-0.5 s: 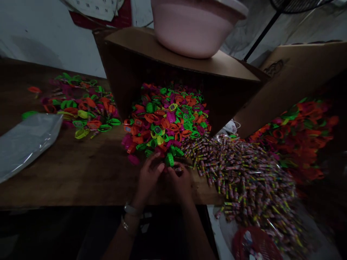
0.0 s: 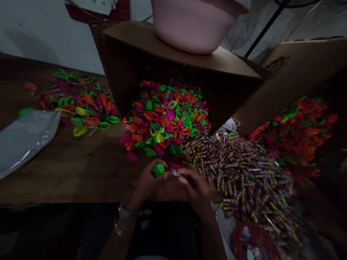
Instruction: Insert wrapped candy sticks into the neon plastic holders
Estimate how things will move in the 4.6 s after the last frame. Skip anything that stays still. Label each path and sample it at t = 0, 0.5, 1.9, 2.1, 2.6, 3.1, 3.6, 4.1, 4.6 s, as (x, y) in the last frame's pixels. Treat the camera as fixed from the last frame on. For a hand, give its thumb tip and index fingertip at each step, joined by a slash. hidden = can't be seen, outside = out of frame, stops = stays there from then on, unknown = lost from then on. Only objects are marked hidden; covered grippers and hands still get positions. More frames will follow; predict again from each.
green plastic holder: (158, 170) (164, 178) hidden hidden hidden hidden hidden hidden hidden
green plastic holder: (150, 152) (150, 152) hidden (166, 163) (165, 168) (161, 165) (162, 175) (163, 173) hidden
wrapped candy stick: hidden hidden hidden (177, 165) (177, 173) (183, 171) (174, 174) (174, 172) hidden
left hand: (170, 171)/(166, 166) (171, 187)/(174, 180) (152, 153)/(156, 151) (160, 159)/(168, 155) (164, 164)/(167, 159) (169, 171)/(169, 161) (169, 183)/(169, 175) (173, 177)/(170, 173) (142, 149)/(144, 146)
right hand: (180, 177)/(178, 172) (182, 176)/(176, 173) (185, 164)/(181, 161) (175, 167)/(173, 163) (175, 178)/(173, 171) (181, 176)/(178, 170) (179, 176)/(170, 170) (180, 175)/(171, 170) (197, 160)/(197, 152)

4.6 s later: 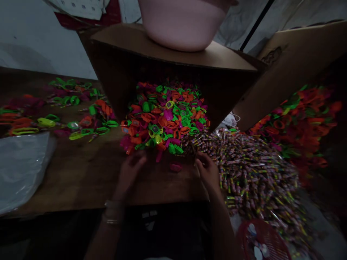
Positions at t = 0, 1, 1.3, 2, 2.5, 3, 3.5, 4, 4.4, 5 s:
magenta plastic holder: (159, 156) (170, 173) (165, 176) (167, 176) (163, 180) hidden hidden hidden hidden hidden
wrapped candy stick: hidden (190, 171) (185, 173) (184, 175) (181, 177) hidden hidden hidden hidden hidden
green plastic holder: hidden hidden hidden (172, 149) (172, 149) (172, 149) (178, 149) (165, 169) (164, 175) (163, 178)
wrapped candy stick: hidden hidden hidden hidden hidden hidden hidden (187, 161) (177, 172) (175, 176)
left hand: (140, 152)/(142, 149) (176, 179)/(171, 164) (175, 180)/(174, 176) (177, 176)/(177, 178) (175, 182)/(173, 179) (129, 141)/(141, 138) (179, 153)/(179, 152) (175, 173)/(171, 168) (176, 181)/(173, 175) (175, 181)/(172, 176)
right hand: (197, 159)/(196, 151) (189, 170)/(191, 167) (185, 175)/(186, 171) (183, 176)/(184, 176) (180, 179)/(178, 179) (205, 164)/(203, 157) (202, 155)/(196, 151) (189, 160)/(186, 158) (183, 171)/(179, 168) (181, 175)/(172, 174)

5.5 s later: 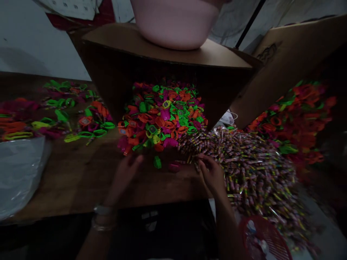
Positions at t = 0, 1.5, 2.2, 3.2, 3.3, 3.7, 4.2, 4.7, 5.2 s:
green plastic holder: (157, 162) (165, 178) (167, 178) hidden hidden hidden hidden hidden hidden
wrapped candy stick: hidden (181, 167) (181, 176) hidden hidden hidden hidden hidden hidden
green plastic holder: hidden hidden hidden hidden hidden (157, 163) (165, 181) (165, 178) (152, 165)
wrapped candy stick: hidden hidden hidden hidden hidden hidden (185, 171) (181, 176) (152, 150)
right hand: (199, 161)/(196, 154) (182, 165)/(185, 161) (187, 170)/(185, 171) (194, 159)/(192, 157) (191, 156)/(190, 156) (187, 156)/(185, 157) (181, 171)/(180, 167) (179, 176)/(175, 176) (184, 175)/(186, 157)

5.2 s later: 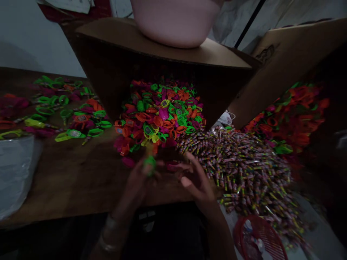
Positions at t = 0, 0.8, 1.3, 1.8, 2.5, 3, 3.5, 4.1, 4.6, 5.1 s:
orange plastic holder: (155, 149) (160, 160) (152, 177) (164, 177) (163, 182) (160, 176) hidden hidden hidden hidden
left hand: (149, 163)/(153, 158) (158, 159)/(157, 158) (150, 166)/(155, 169) (165, 165)/(170, 171) (167, 169)/(168, 180) (170, 174)/(167, 180) (103, 138)/(128, 137) (156, 138)/(158, 135) (165, 171)/(167, 166) (176, 178)/(174, 163)
right hand: (183, 176)/(185, 157) (204, 150)/(203, 147) (201, 147)/(200, 146) (169, 176)/(166, 165) (178, 179)/(171, 176) (180, 177)/(168, 176) (198, 164)/(200, 152) (188, 145)/(190, 141) (193, 143)/(190, 142) (186, 172)/(181, 169)

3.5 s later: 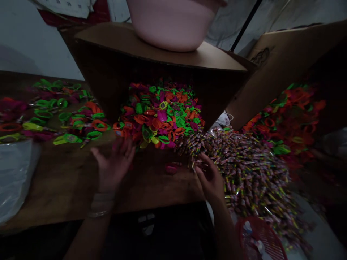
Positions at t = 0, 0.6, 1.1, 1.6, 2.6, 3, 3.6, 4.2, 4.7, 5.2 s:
yellow plastic holder: hidden hidden (169, 171) (168, 175) (164, 180) (162, 180) hidden hidden hidden hidden
green plastic holder: hidden hidden hidden hidden hidden hidden hidden (155, 153) (159, 182) (169, 181)
wrapped candy stick: hidden hidden hidden hidden hidden hidden hidden hidden (189, 179) (181, 180)
left hand: (102, 141)/(127, 140) (155, 139)/(157, 136) (164, 172)/(166, 167) (175, 179)/(173, 165) (174, 184)/(172, 181) (173, 184)/(172, 178) (142, 143)/(144, 144) (149, 144)/(151, 145) (164, 181)/(163, 171) (166, 188)/(168, 175)
right hand: (197, 165)/(199, 153) (187, 146)/(189, 142) (192, 144)/(189, 144) (185, 173)/(180, 170) (180, 178)/(176, 177) (180, 180)/(174, 178) (191, 176)/(189, 165) (190, 150)/(184, 146) (183, 177)/(185, 175) (176, 181)/(176, 174)

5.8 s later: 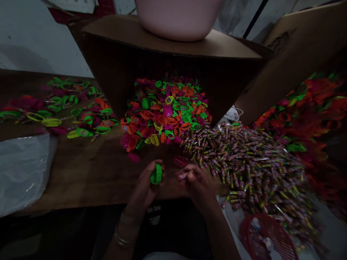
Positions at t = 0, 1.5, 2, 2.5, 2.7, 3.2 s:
green plastic holder: (157, 174) (167, 179) hidden hidden hidden hidden
yellow plastic holder: (155, 139) (155, 139) (155, 139) (163, 159) (166, 169) (164, 173)
wrapped candy stick: hidden hidden hidden hidden (194, 146) (177, 172)
left hand: (159, 162)/(162, 162) (178, 191)/(173, 171) (129, 140)/(135, 138) (164, 142)/(162, 142) (168, 167)/(162, 167) (167, 172)/(160, 167)
right hand: (188, 174)/(185, 171) (182, 172)/(183, 171) (191, 172)/(193, 159) (200, 146)/(193, 142) (192, 149)/(190, 148) (181, 171)/(181, 168)

